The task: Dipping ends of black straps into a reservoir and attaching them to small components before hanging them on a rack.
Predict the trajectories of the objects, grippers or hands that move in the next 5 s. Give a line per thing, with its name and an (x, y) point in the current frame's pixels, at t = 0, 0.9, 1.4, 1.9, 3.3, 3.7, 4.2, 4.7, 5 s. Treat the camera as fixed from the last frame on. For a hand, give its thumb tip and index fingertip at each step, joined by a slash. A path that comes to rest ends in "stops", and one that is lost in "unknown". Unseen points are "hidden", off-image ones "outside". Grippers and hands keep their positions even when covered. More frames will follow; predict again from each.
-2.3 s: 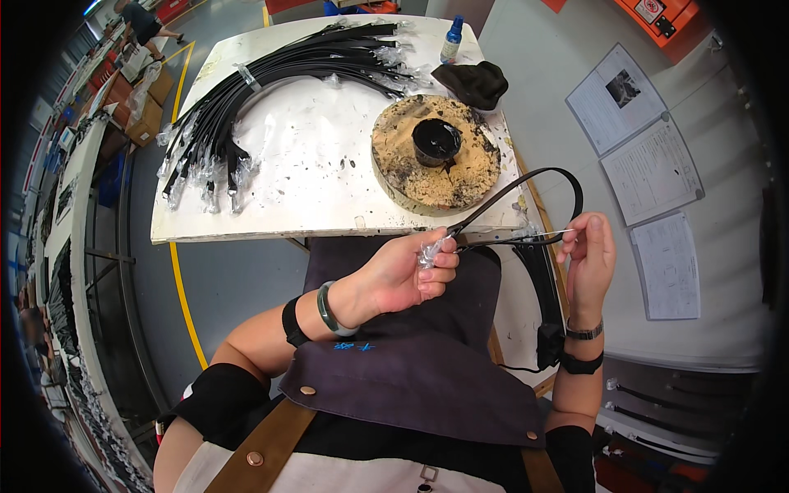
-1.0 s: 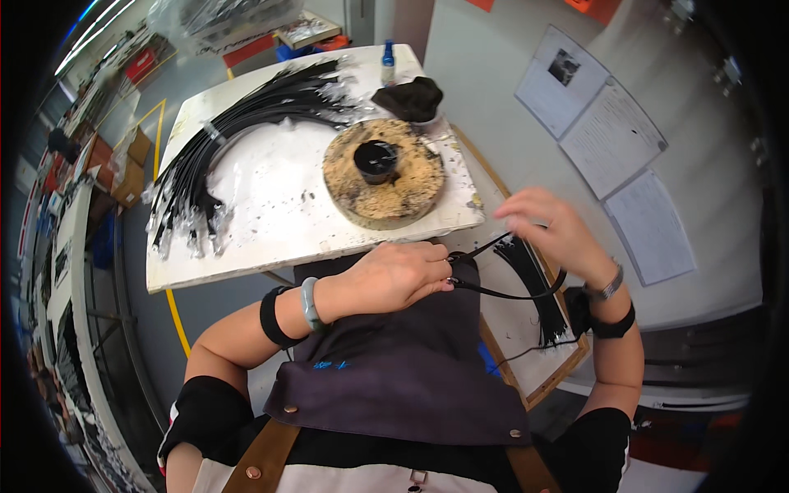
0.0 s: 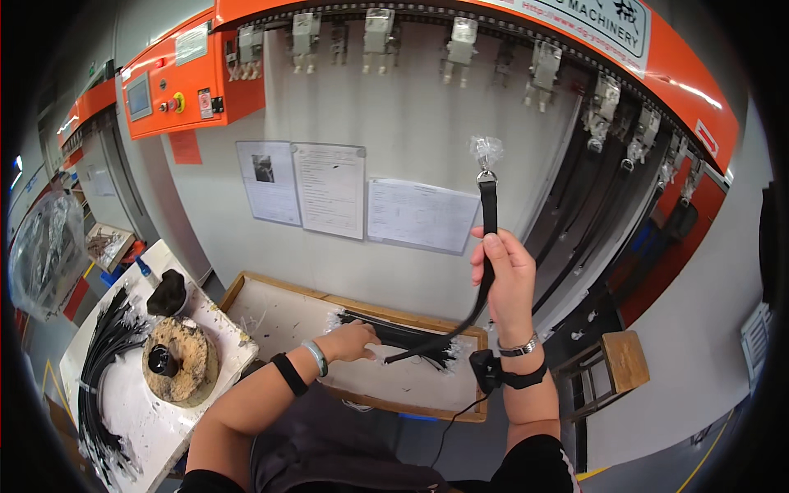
black strap with plastic-wrapped clasps: (485, 290) (490, 246) (485, 235) (484, 221) (484, 216) (481, 225) (490, 214) (481, 225) (481, 225)
metal spring clip: (461, 47) (544, 69) (541, 69) (543, 68) (542, 66) (545, 67) (544, 72) (543, 77) hidden
left hand: (375, 355)/(378, 344) (541, 73)/(521, 75) (545, 56)/(531, 71) (549, 59)/(533, 74) (549, 98)/(527, 78) (544, 110)/(529, 79) (525, 129)/(490, 84) (335, 301)/(341, 238) (181, 376)/(180, 358)
right hand: (490, 236)/(473, 232) (509, 199)/(497, 190) (501, 182)/(492, 173) (505, 166)/(497, 158) (508, 167)/(497, 157) (504, 172)/(493, 164) (507, 181)/(498, 177) (551, 265)/(548, 230) (468, 297)/(419, 254)

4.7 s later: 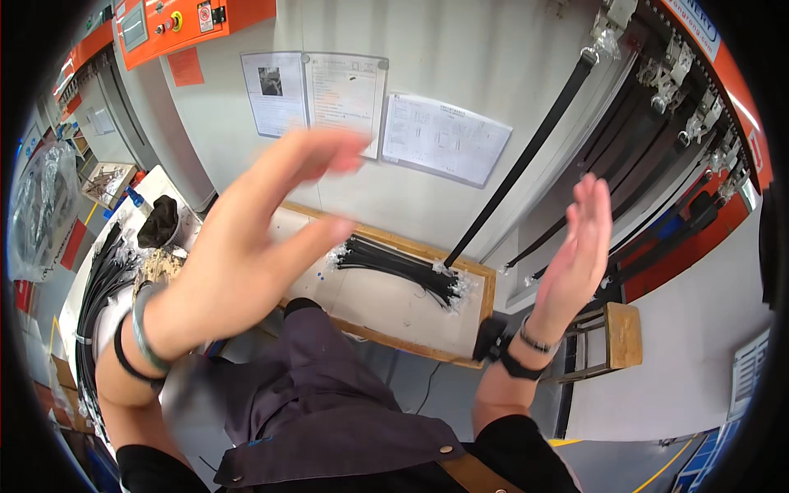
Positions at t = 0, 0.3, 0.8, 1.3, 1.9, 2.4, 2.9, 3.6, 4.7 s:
black strap with plastic-wrapped clasps: hidden hidden hidden hidden (61, 357) (68, 394) (200, 228) (252, 199) (264, 247)
left hand: (343, 229)/(358, 147) (162, 320)/(162, 299) (87, 359)/(89, 360) (86, 343)/(84, 344) (64, 378)/(60, 375) (70, 404)/(61, 390) (169, 354)/(170, 336) (223, 343)/(235, 326) (235, 363)/(230, 360)
right hand: (600, 222)/(596, 182) (508, 241)/(450, 181) (230, 253)/(228, 256) (247, 253)/(246, 253) (223, 260)/(222, 262) (162, 356)/(146, 323) (248, 215)/(234, 227) (292, 201)/(266, 194) (180, 373)/(192, 460)

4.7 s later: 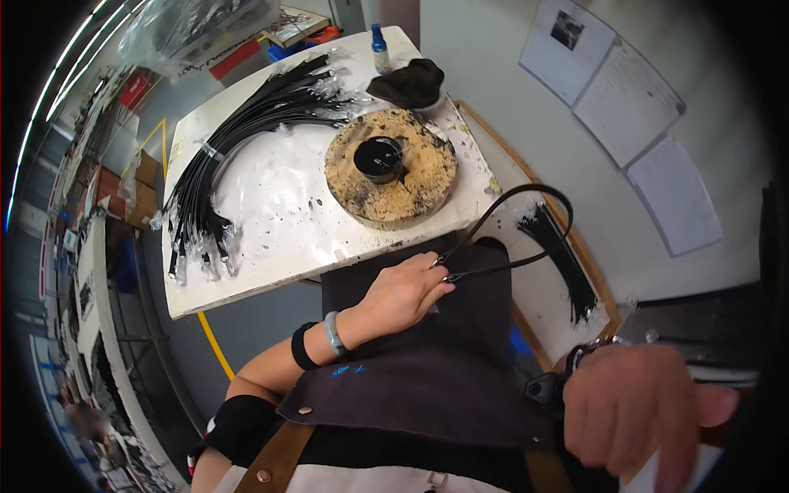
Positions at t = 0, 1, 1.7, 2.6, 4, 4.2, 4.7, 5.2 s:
black strap with plastic-wrapped clasps: (566, 201) hidden (581, 233) (518, 193) (531, 184) stops
thin metal applicator rod: (429, 137) (429, 137) (429, 137) (418, 126) (499, 198) (499, 198) (501, 197) (448, 139)

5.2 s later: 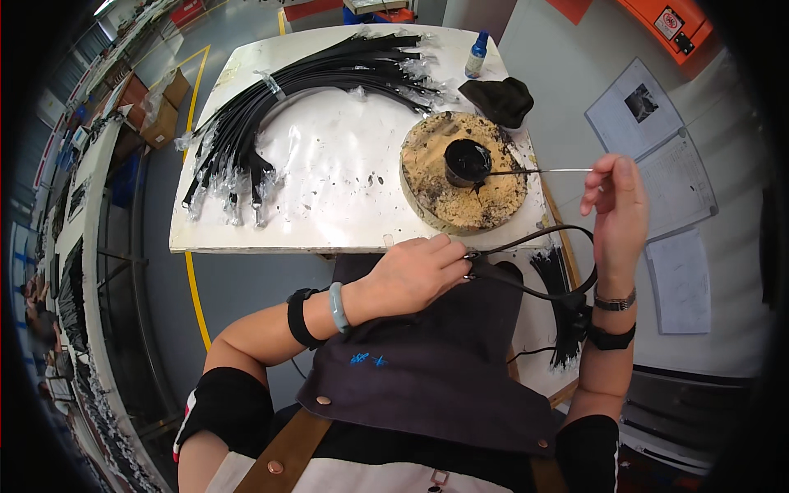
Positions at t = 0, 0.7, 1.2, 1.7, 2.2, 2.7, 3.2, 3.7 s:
black strap with plastic-wrapped clasps: (593, 238) (596, 241) (591, 245) (575, 241) (572, 256) (609, 286) (609, 285) (623, 286)
thin metal applicator rod: (542, 171) (561, 183) (540, 175) (519, 153) (515, 164) stops
left hand: (458, 282)/(463, 268) (452, 283)/(459, 270) (459, 284)/(462, 270) (456, 284)/(459, 272) (460, 288)/(464, 275) (479, 300)/(497, 284) stops
right hand: (622, 161)/(595, 166) (652, 174)/(619, 177) (620, 159)/(592, 167) (565, 139)/(544, 146) (541, 205)/(550, 183) (531, 280)/(533, 271) (534, 277)/(535, 269) (534, 282)/(541, 273)

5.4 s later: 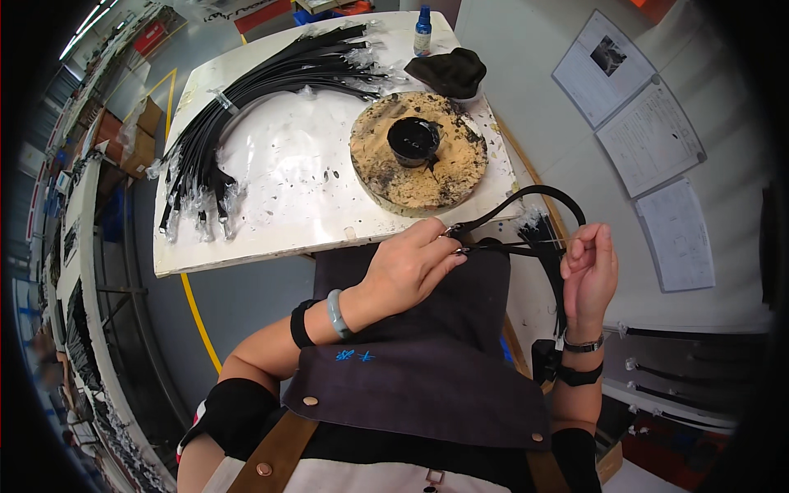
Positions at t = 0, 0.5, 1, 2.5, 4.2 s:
black strap with plastic-wrapped clasps: (576, 208) hidden hidden (567, 209) (540, 207)
thin metal applicator rod: (530, 243) (530, 244) (529, 245) (520, 148) (492, 208)

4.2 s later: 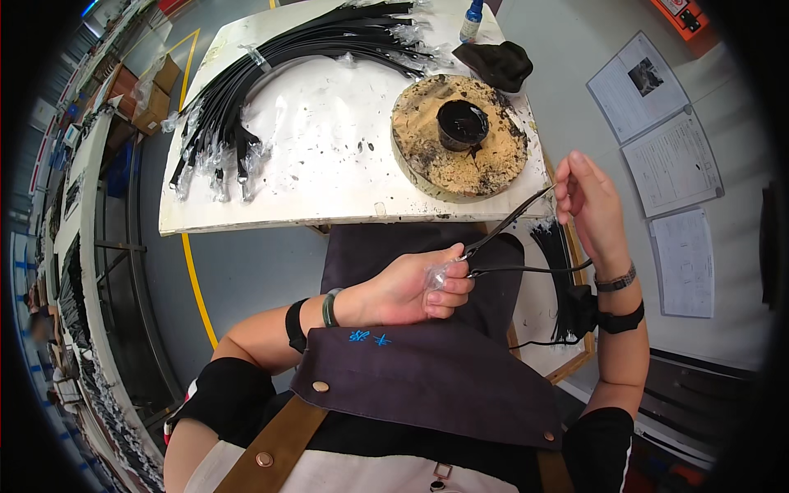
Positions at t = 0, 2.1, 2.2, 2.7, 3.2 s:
black strap with plastic-wrapped clasps: (579, 212) hidden hidden (580, 198) (589, 178)
thin metal applicator rod: (528, 205) (529, 201) (532, 200) (523, 110) (561, 174)
right hand: (578, 153)/(560, 178) (585, 153)/(567, 177) (588, 151)/(569, 175) (580, 89)/(555, 99) (629, 140)/(607, 151)

